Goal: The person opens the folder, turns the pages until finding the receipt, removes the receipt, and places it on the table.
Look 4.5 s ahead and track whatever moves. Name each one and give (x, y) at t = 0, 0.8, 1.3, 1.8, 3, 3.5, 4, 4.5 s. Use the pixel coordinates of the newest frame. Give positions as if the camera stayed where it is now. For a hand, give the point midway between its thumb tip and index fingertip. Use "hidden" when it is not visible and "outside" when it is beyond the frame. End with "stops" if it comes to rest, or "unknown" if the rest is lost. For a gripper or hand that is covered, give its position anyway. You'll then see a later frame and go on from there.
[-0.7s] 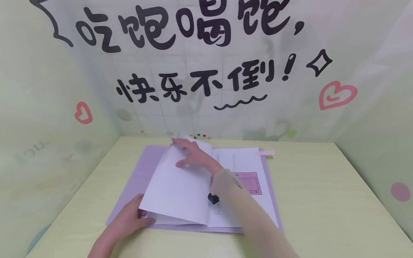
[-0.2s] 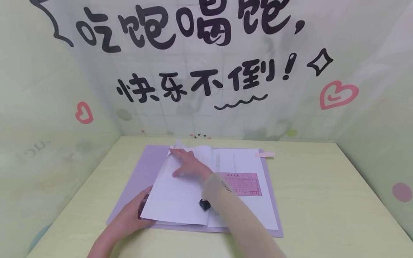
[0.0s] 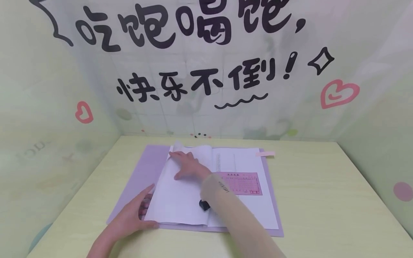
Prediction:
right hand: (166, 164) (167, 169) (168, 168) (168, 168) (169, 166) (197, 157) (225, 161) (245, 173)

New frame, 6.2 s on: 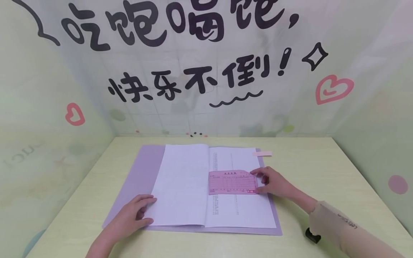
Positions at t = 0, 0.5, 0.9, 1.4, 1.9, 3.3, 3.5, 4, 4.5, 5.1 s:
pink receipt: (233, 182) (234, 181) (234, 181) (237, 178) (251, 175) (294, 168) (296, 168) (298, 169) (298, 170) (298, 174)
right hand: (247, 182) (247, 178) (247, 178) (252, 177) (264, 174) (310, 164) (312, 164) (314, 166) (311, 170) (312, 175)

